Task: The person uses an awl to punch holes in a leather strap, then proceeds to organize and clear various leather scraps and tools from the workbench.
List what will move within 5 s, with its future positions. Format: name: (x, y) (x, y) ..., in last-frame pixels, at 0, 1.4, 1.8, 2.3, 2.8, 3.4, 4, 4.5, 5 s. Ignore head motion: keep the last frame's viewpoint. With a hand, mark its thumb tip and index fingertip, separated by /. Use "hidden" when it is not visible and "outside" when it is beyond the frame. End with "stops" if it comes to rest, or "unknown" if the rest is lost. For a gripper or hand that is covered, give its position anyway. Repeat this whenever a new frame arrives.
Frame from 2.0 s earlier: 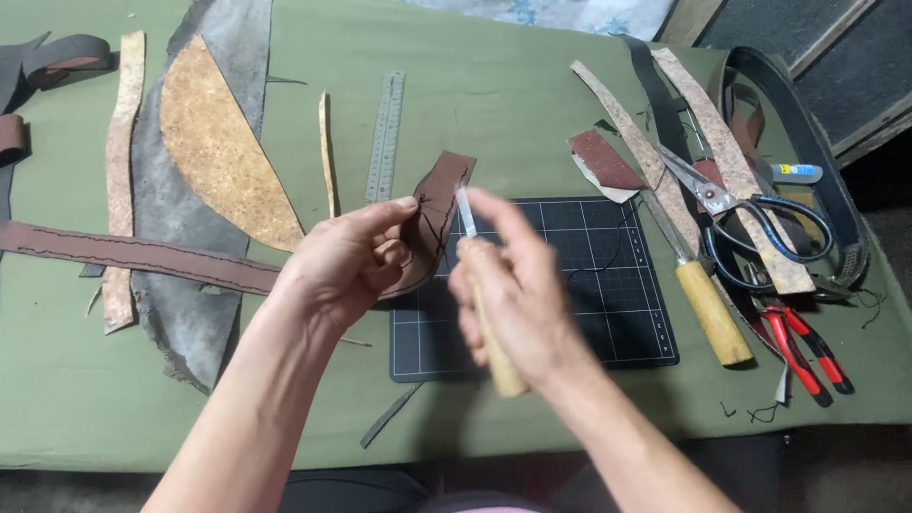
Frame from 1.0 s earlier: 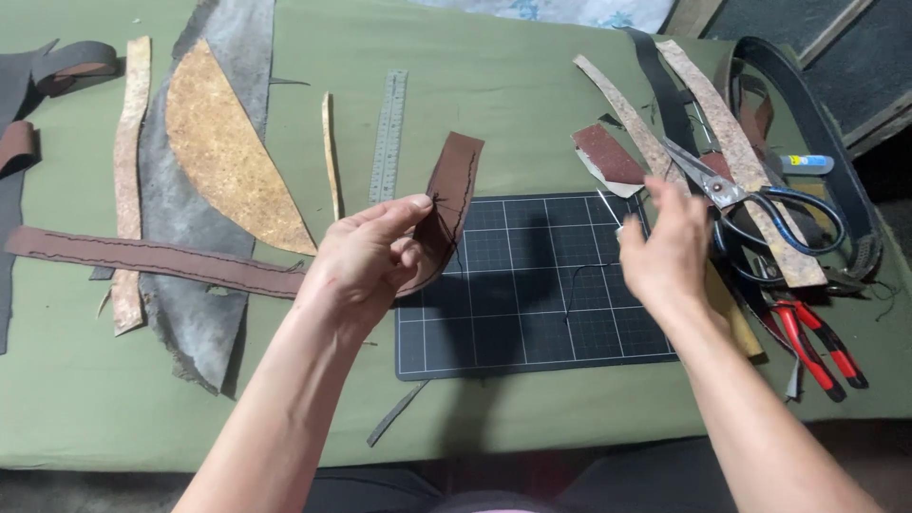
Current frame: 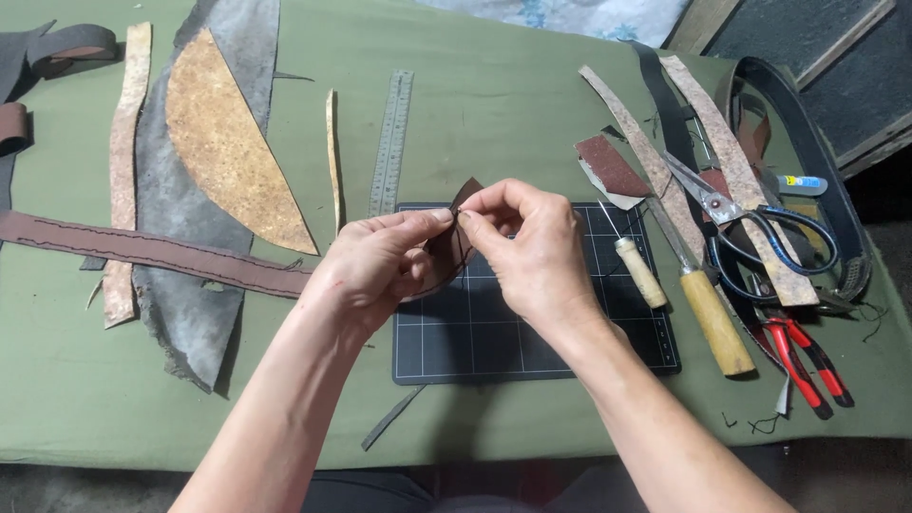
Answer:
brown stitched leather strap: (251, 272) (253, 273) (251, 275) (252, 278) (251, 277) (252, 276) (261, 275) (272, 280) (266, 297)
left hand: (449, 215)/(451, 224) (446, 224)/(448, 228) (441, 223)/(452, 229) (443, 229)/(447, 235) (436, 220)/(443, 228) (444, 220)/(451, 228) (453, 249)/(461, 256) (461, 269)/(467, 272) (459, 274)/(465, 266)
right hand: (470, 219)/(461, 210) (462, 223)/(452, 216) (463, 224)/(455, 228) (464, 214)/(457, 221) (470, 218)/(461, 208) (476, 218)/(464, 221) (475, 254)/(468, 256) (481, 272)/(474, 273) (469, 274)/(471, 274)

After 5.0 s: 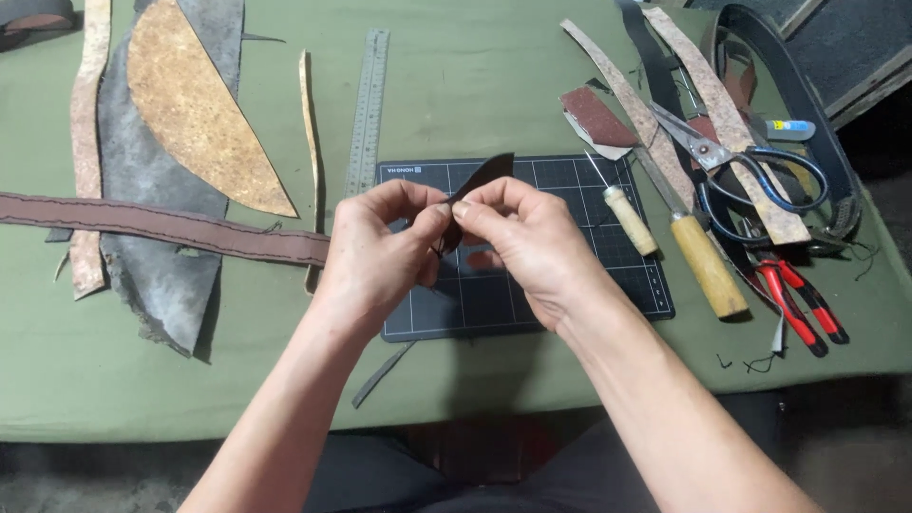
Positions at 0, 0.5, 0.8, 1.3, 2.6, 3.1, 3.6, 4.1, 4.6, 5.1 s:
brown stitched leather strap: (239, 239) (247, 249) (240, 248) (242, 249) (220, 209) (238, 206) (217, 216) (221, 223) stops
left hand: (443, 212)/(449, 206) (454, 222)/(461, 214) (438, 217)/(442, 208) (430, 203)/(437, 195) (426, 149)/(426, 156) (462, 124)/(454, 157) (422, 146)/(433, 161) (413, 163)/(425, 168) (427, 176)/(438, 181) (418, 168)/(429, 170)
right hand: (453, 211)/(455, 214) (464, 215)/(466, 220) (453, 209)/(455, 208) (456, 182)/(453, 186) (456, 84)/(437, 145) (470, 137)/(471, 151) (438, 149)/(436, 160) (448, 151)/(435, 156) (447, 177)/(443, 178) (445, 173)/(439, 175)

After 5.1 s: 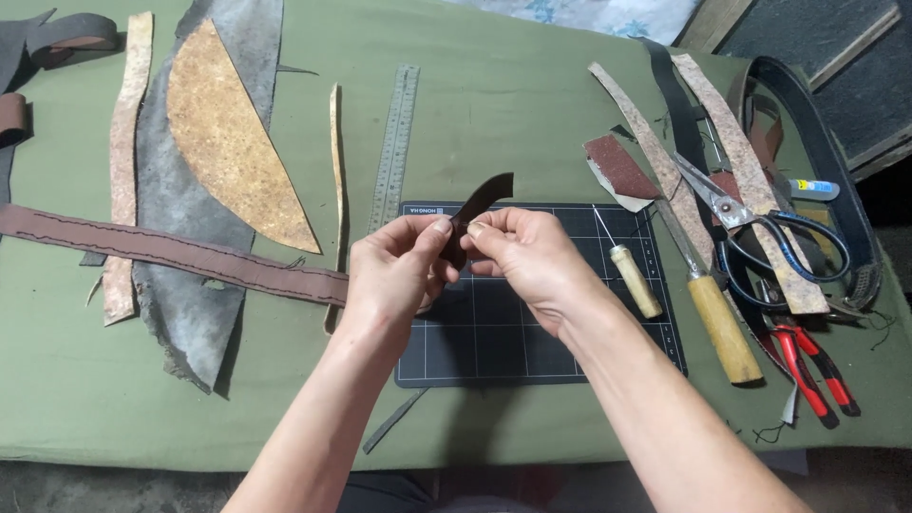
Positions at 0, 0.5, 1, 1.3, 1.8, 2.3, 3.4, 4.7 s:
right hand: (471, 229)/(464, 228) (465, 225)/(468, 215) (470, 217)/(470, 219) (470, 224)/(473, 210) (463, 216)/(464, 217) (475, 208)/(467, 213) (469, 215)/(465, 214) (470, 216)/(467, 211)

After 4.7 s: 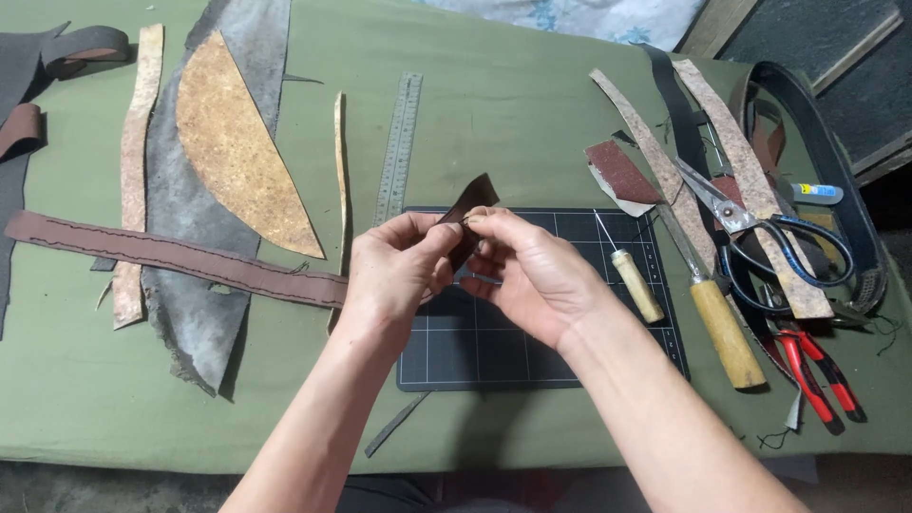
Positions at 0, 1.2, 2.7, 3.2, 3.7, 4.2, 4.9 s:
left hand: (460, 232)/(459, 233) (458, 221)/(460, 225) (452, 220)/(457, 219) (456, 238)/(456, 235) (443, 242)/(447, 259) (435, 215)/(433, 230) (414, 182)/(417, 204)
right hand: (471, 220)/(468, 216) (459, 225)/(466, 214) (463, 218)/(460, 229) (471, 224)/(468, 230) (471, 220)/(468, 226) (487, 224)/(484, 227) (481, 215)/(475, 221)

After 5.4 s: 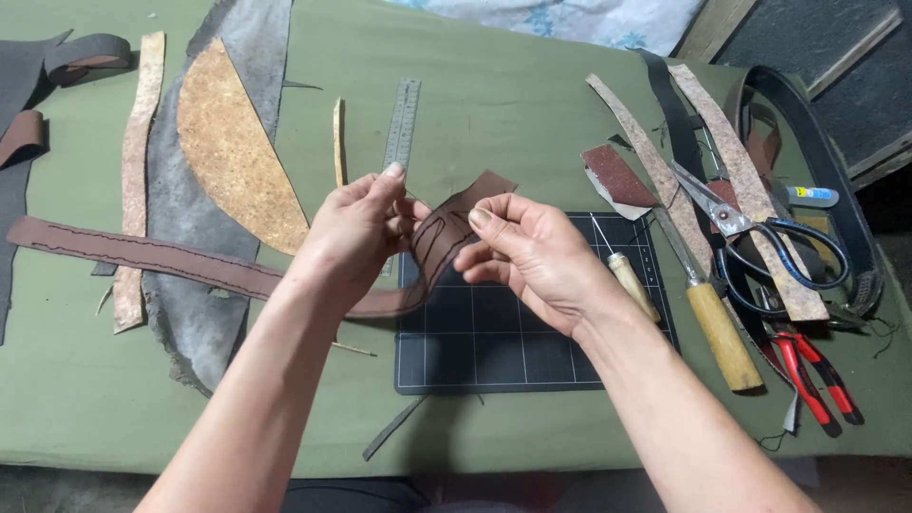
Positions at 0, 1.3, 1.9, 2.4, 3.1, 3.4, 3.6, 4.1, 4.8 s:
left hand: (401, 163)/(404, 195) (373, 157)/(375, 187) (407, 163)/(438, 198) (415, 177)/(414, 205) (424, 187)/(424, 197) (446, 228)/(475, 211) (450, 214)/(452, 227) (440, 193)/(443, 207) (405, 190)/(392, 134)
right hand: (473, 211)/(470, 217) (476, 210)/(475, 213) (489, 206)/(495, 203) (491, 207)/(490, 208) (490, 208)/(487, 206) (485, 208)/(485, 209) (486, 205)/(488, 203) (498, 193)/(487, 193) (486, 210)/(516, 177)

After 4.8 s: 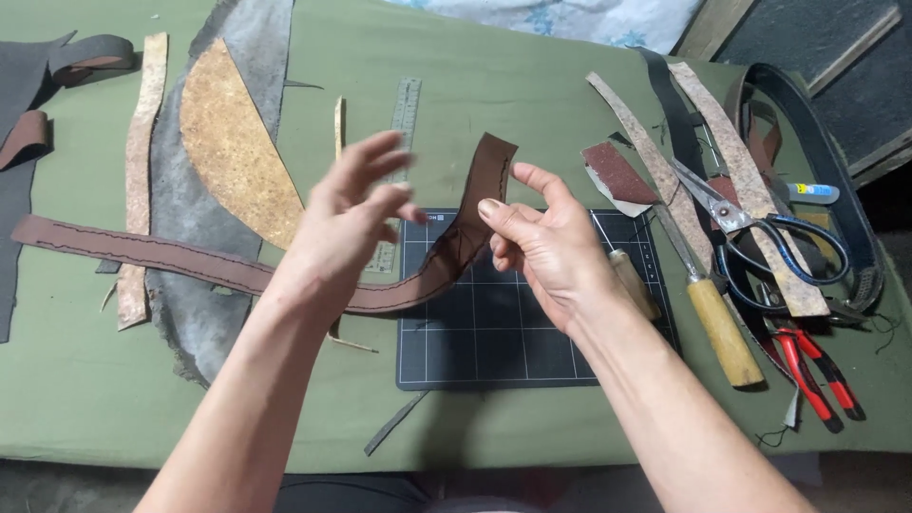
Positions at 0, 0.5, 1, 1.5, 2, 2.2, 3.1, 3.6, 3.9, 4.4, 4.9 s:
brown stitched leather strap: (259, 279) (250, 278) (251, 277) (315, 294) (438, 197) (462, 176) (494, 109) (284, 63) (250, 69) (199, 77) (199, 77)
tan half-moon leather piece: (238, 154) (238, 154) (238, 154) (238, 154) (238, 154) (238, 154) (238, 154) (238, 154) (238, 154) (231, 147) (232, 135)
left hand: (404, 186)/(391, 132) (449, 224)/(459, 229) (451, 190)/(456, 203) (439, 205)/(452, 211) (284, 242)/(292, 257) (235, 235)/(207, 251) (135, 140)/(133, 126) unknown
right hand: (484, 206)/(514, 174) (490, 197)/(501, 180) (523, 179)/(525, 185) (492, 188)/(499, 202) (667, 126)/(680, 124) (722, 115)/(737, 114) (848, 79)/(855, 78) (606, 21)/(610, 22) (560, 126)/(556, 120) (485, 310)/(497, 259) (487, 313)/(499, 262)

